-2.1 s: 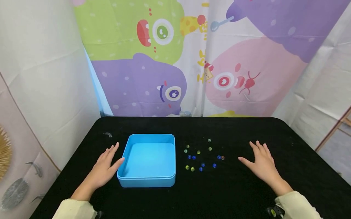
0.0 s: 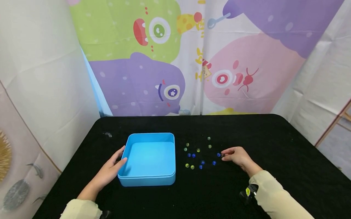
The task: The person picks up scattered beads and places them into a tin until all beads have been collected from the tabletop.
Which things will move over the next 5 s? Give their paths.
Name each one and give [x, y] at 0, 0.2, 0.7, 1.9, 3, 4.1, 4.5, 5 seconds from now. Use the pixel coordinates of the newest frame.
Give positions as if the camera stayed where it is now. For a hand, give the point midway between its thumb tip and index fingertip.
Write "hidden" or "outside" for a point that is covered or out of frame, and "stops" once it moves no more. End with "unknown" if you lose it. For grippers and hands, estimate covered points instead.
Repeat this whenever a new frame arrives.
reddish-brown glass bead: [223, 156] [223, 156] [223, 154] [214, 149] [198, 147] [179, 146] [176, 146] [168, 146]
right hand: [218, 154] [218, 154] [219, 152] [210, 146] [195, 145] [176, 144] [172, 144] [164, 144]

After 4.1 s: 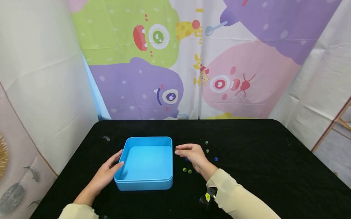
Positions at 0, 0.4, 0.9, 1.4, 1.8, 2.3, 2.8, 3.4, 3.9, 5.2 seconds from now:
reddish-brown glass bead: [176, 149] [172, 149] [163, 148] [156, 148] [153, 147] [123, 173] stops
right hand: [174, 147] [170, 148] [162, 147] [155, 147] [153, 145] [153, 144] [157, 146] [166, 150] [177, 152] [196, 150]

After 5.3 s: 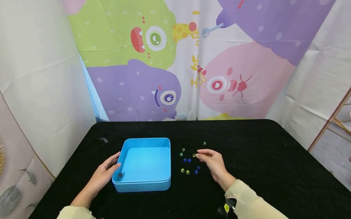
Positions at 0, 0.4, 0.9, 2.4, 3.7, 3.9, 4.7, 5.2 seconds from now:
blue glass bead: [214, 160] [214, 160] [214, 160] [213, 158] [202, 149] [198, 149] [186, 148] [179, 147]
right hand: [195, 150] [202, 148] [208, 148] [210, 157] [200, 147] [196, 147] [184, 146] [177, 146]

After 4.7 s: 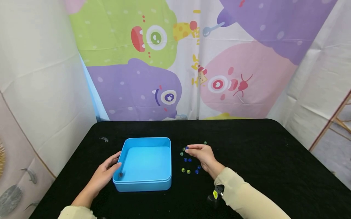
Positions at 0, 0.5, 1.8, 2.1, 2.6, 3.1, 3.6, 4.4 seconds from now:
blue glass bead: [187, 148] [179, 147] [156, 147] [152, 149] [150, 147] [158, 153] stops
right hand: [184, 146] [178, 145] [155, 147] [152, 147] [149, 145] [156, 144] [161, 147] [174, 151]

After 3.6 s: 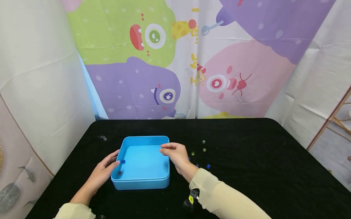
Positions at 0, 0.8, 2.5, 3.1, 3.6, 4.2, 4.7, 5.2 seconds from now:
blue glass bead: [208, 166] [208, 166] [208, 166] [208, 166] [208, 167] [207, 163] [201, 158] [193, 154]
right hand: [160, 145] [172, 150] [200, 151] [204, 161] [205, 165] [203, 160] [198, 155] [191, 151]

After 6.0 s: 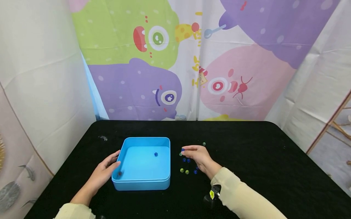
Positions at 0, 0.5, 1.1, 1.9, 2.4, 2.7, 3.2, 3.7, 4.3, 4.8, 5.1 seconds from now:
blue glass bead: [183, 150] [170, 148] [160, 146] [150, 146] [134, 162] stops
right hand: [180, 148] [169, 146] [159, 145] [148, 145] [149, 143] [152, 144] [159, 144] [165, 147] [174, 150] [182, 150] [187, 150]

